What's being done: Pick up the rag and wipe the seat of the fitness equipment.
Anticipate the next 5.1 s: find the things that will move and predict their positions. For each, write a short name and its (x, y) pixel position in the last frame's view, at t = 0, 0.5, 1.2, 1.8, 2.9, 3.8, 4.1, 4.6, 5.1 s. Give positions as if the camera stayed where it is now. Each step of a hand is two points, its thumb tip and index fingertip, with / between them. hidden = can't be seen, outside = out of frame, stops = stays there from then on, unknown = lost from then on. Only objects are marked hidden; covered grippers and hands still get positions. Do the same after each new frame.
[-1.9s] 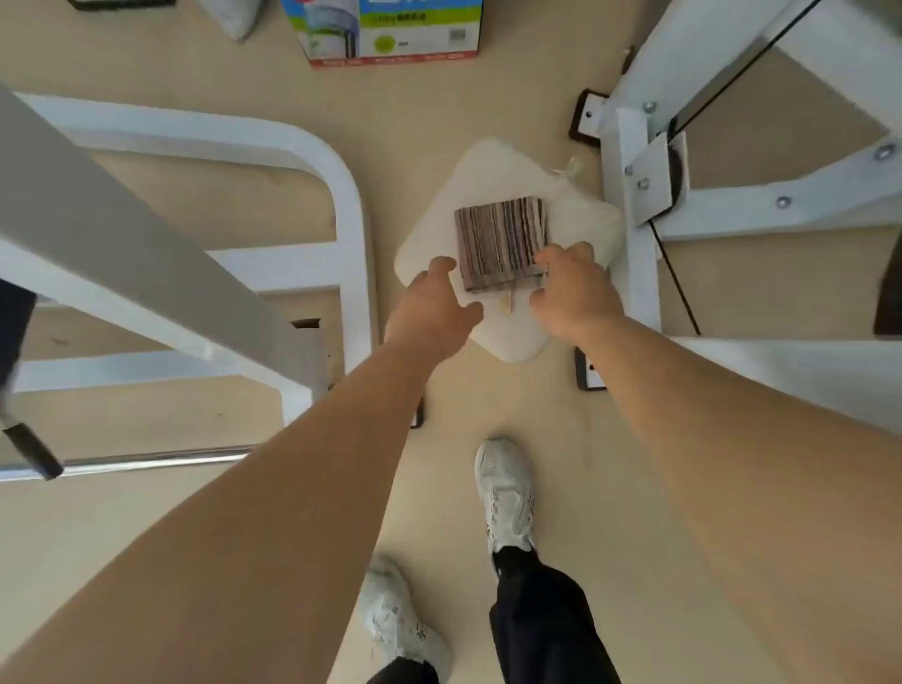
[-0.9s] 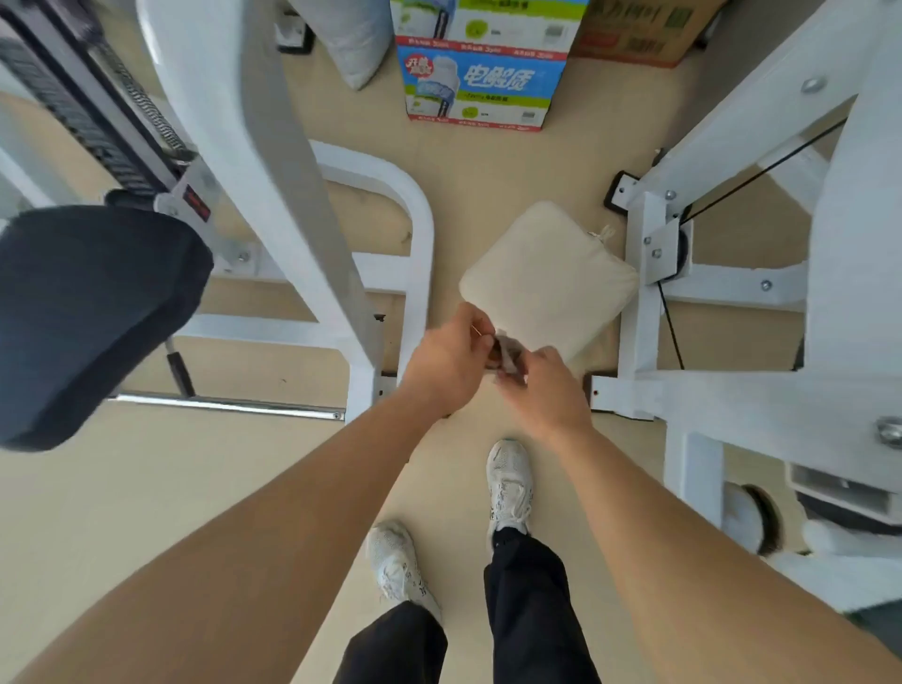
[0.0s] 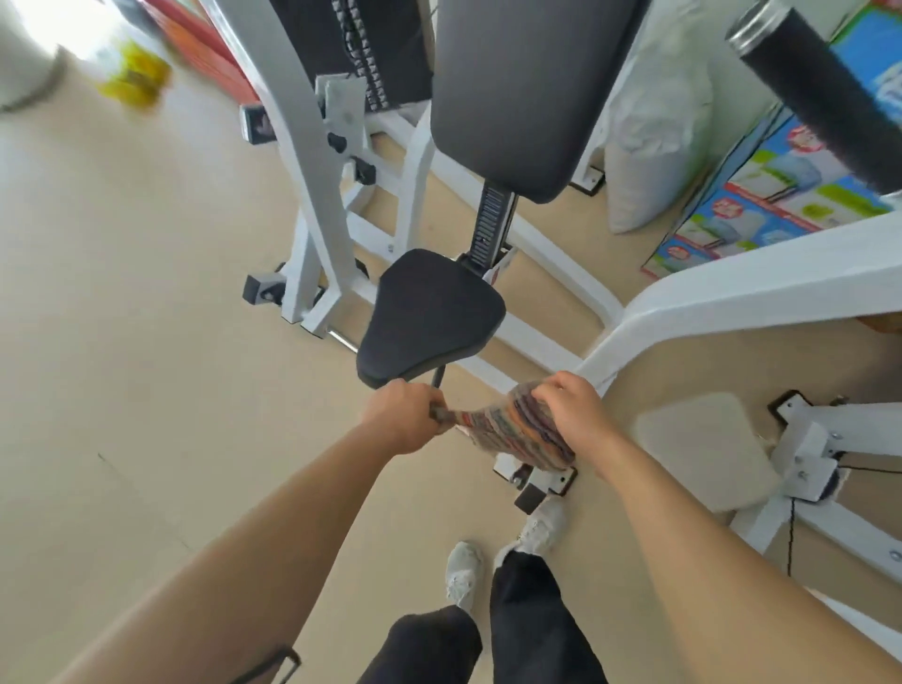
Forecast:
striped rag: (516, 429) (466, 231) (410, 310) (437, 277) (441, 308) (431, 291) (438, 276) (438, 281) (466, 301)
left hand: (448, 417)/(436, 421) (393, 222)/(406, 214) (377, 318)/(369, 324) (431, 269)/(429, 249) (439, 318)/(446, 296) (428, 290)/(430, 269) (437, 261)/(440, 257) (436, 259)/(433, 255) (474, 279)/(478, 276)
right hand: (538, 388)/(529, 393) (524, 243)/(517, 248) (433, 340)/(440, 336) (437, 278)/(455, 260) (445, 328)/(475, 318) (436, 294)/(457, 277) (442, 267)/(455, 265) (442, 268)/(456, 261) (481, 291)/(493, 292)

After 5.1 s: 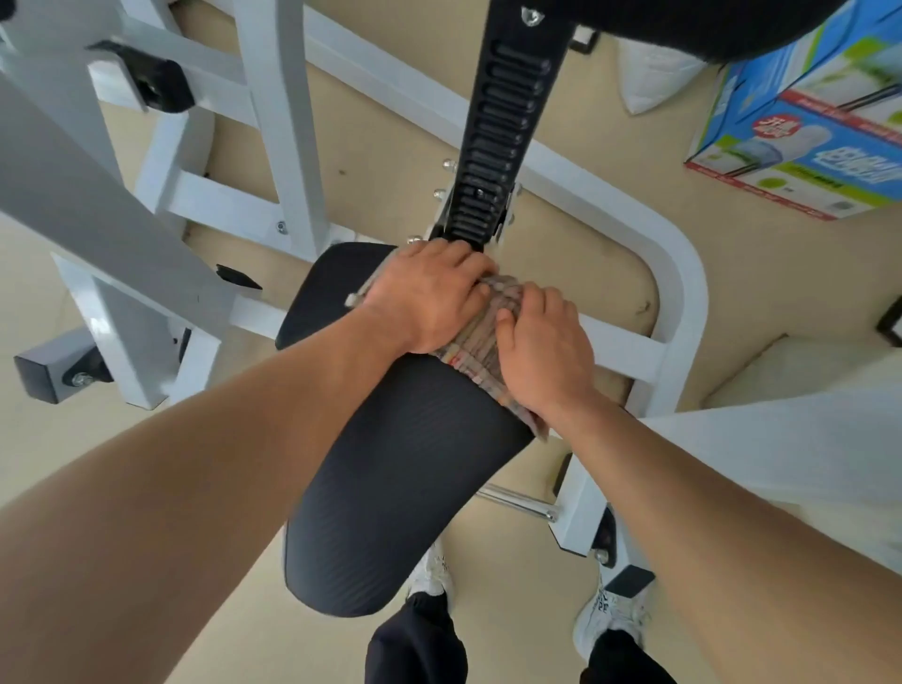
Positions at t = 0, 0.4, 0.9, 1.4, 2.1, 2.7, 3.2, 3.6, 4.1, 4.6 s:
striped rag: (479, 336) (334, 298) (498, 333) (402, 301) (331, 331) (317, 340) (316, 414) (334, 455) (333, 382) (346, 547)
left hand: (485, 285)/(484, 270) (315, 258)/(312, 283) (501, 301)/(487, 284) (404, 241)/(396, 253) (285, 338)/(297, 309) (281, 363)/(283, 324) (286, 428)/(299, 392) (289, 484)/(291, 439) (281, 393)/(273, 362) (319, 613)/(287, 542)
right hand: (507, 307)/(523, 296) (338, 269)/(346, 236) (517, 318)/(543, 318) (408, 270)/(417, 246) (303, 353)/(319, 288) (295, 363)/(305, 297) (299, 430)/(304, 357) (303, 504)/(316, 420) (304, 391)/(318, 324) (346, 609)/(349, 532)

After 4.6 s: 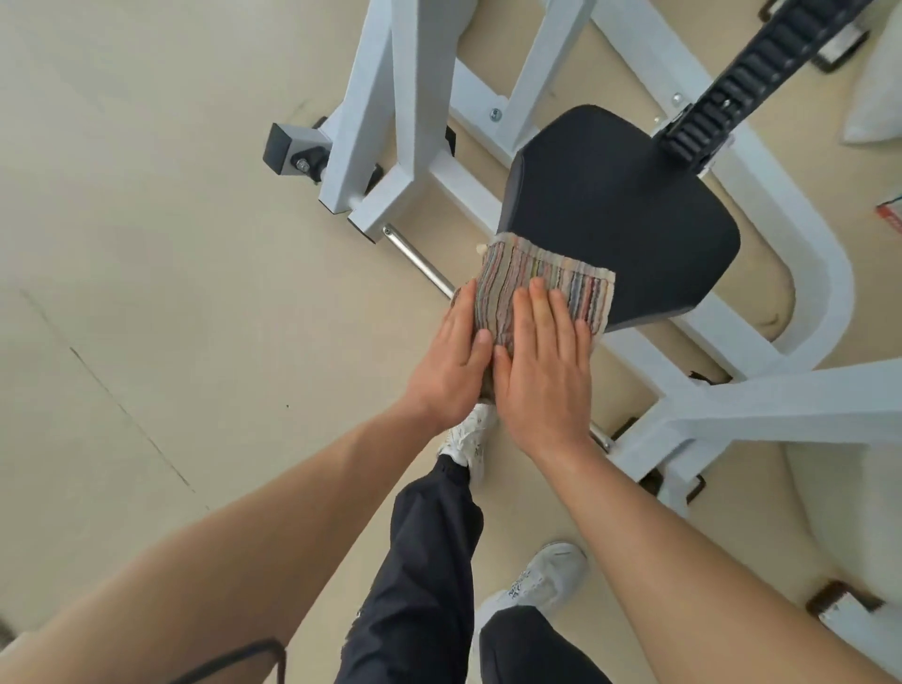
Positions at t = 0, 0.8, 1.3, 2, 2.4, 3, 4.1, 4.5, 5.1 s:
striped rag: (528, 296) (526, 292) (532, 280) (561, 286) (633, 273) (589, 287) (663, 263) (656, 262) (671, 253)
left hand: (494, 328)/(485, 278) (499, 295)/(489, 250) (509, 288)/(520, 253) (542, 306)/(564, 263) (658, 281)/(693, 248) (601, 305)/(634, 268) (696, 289)/(724, 255) (699, 270)/(734, 245) (735, 229)/(732, 211)
right hand: (504, 343)/(530, 293) (526, 313)/(554, 289) (520, 328)/(544, 282) (561, 322)/(601, 327) (681, 293)/(684, 292) (627, 314)/(621, 304) (701, 295)/(670, 280) (703, 278)/(704, 264) (739, 230)/(709, 224)

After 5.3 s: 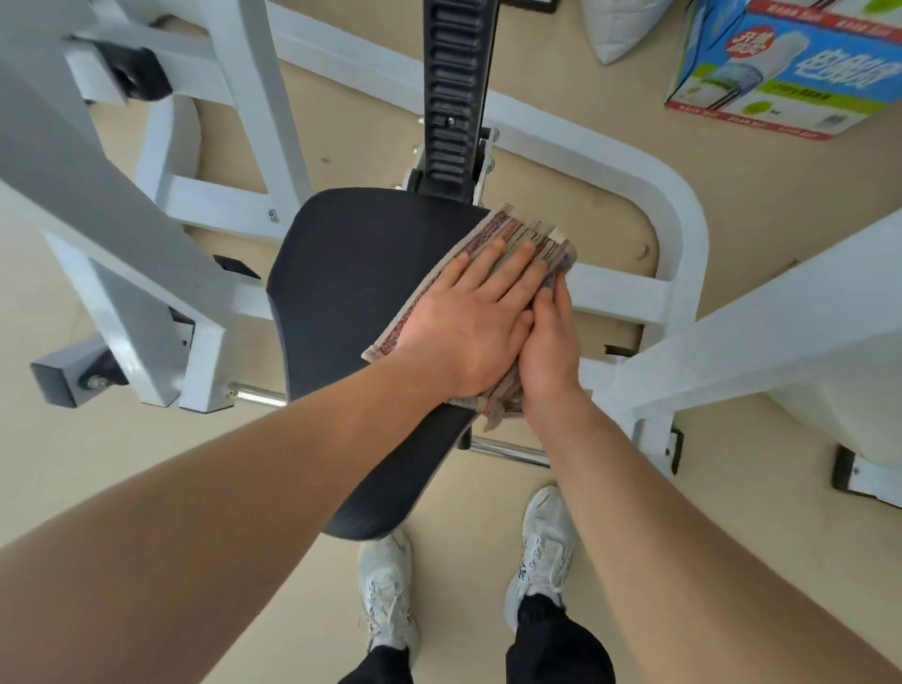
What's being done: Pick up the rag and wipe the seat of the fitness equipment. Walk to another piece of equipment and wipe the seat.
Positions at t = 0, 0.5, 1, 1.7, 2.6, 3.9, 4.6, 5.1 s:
striped rag: (486, 299) (385, 433) outside hidden hidden hidden hidden hidden
left hand: (528, 307)/(539, 253) (376, 508)/(388, 432) outside/(292, 660) unknown
right hand: (542, 289)/(546, 258) (404, 464)/(456, 416) outside unknown

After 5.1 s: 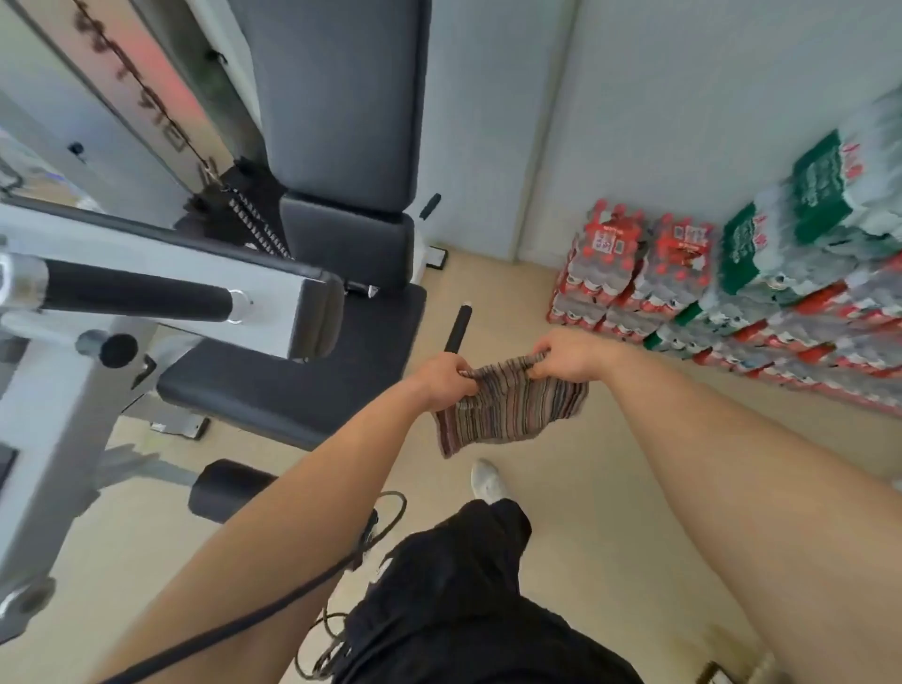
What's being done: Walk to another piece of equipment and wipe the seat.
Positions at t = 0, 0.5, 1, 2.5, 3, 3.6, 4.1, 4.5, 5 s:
striped rag: (507, 403) (461, 286) (347, 243) (317, 340) (269, 361) (347, 394) (268, 369) (282, 317) (358, 333)
left hand: (474, 382)/(474, 385) (434, 310)/(436, 319) (316, 280)/(311, 273) (312, 341)/(282, 342) (255, 362)/(221, 370) (353, 405)/(319, 416) (257, 368)/(221, 382) (274, 310)/(247, 312) (357, 331)/(331, 331)
right hand: (527, 372)/(528, 369) (446, 272)/(461, 277) (329, 217)/(328, 223) (315, 331)/(297, 315) (264, 350)/(240, 341) (354, 388)/(326, 383) (264, 358)/(238, 352) (282, 306)/(270, 288) (358, 326)/(340, 309)

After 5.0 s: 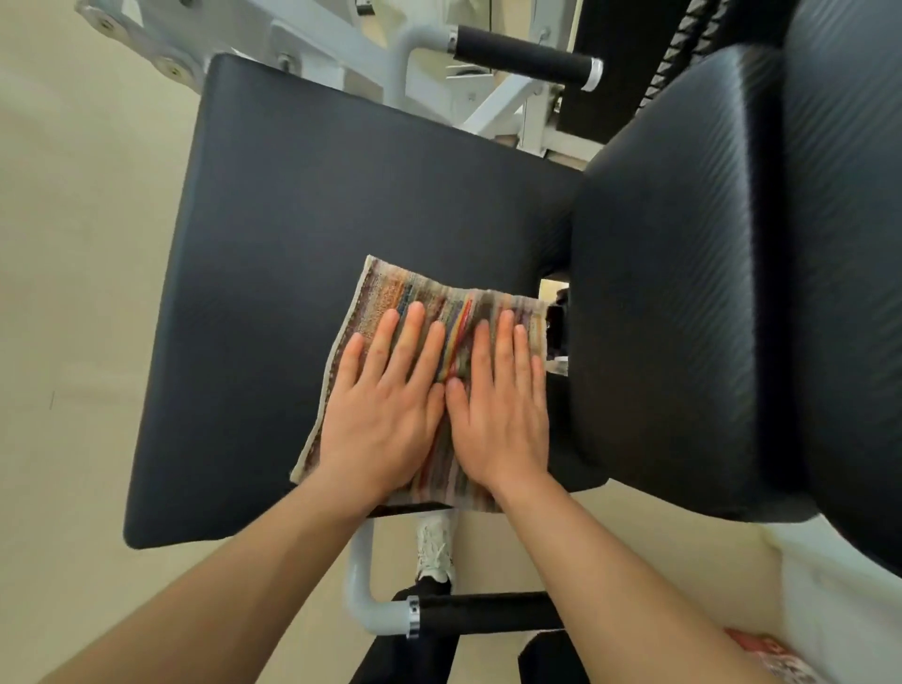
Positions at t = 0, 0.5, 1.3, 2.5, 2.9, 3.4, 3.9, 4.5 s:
striped rag: (437, 384) (475, 205) (483, 203) (546, 221) (548, 215) (557, 221) (410, 139) (283, 104)
left hand: (435, 383)/(426, 326) (475, 164)/(460, 118) (486, 119)/(460, 158) (572, 151)/(545, 182) (578, 164)/(555, 196) (593, 160)/(569, 195) (374, 105)/(373, 105) (266, 60)/(271, 100)
right hand: (456, 376)/(490, 321) (491, 176)/(532, 140) (503, 119)/(502, 167) (562, 167)/(546, 199) (574, 164)/(562, 191) (595, 191)/(590, 214) (424, 117)/(408, 126) (292, 87)/(302, 93)

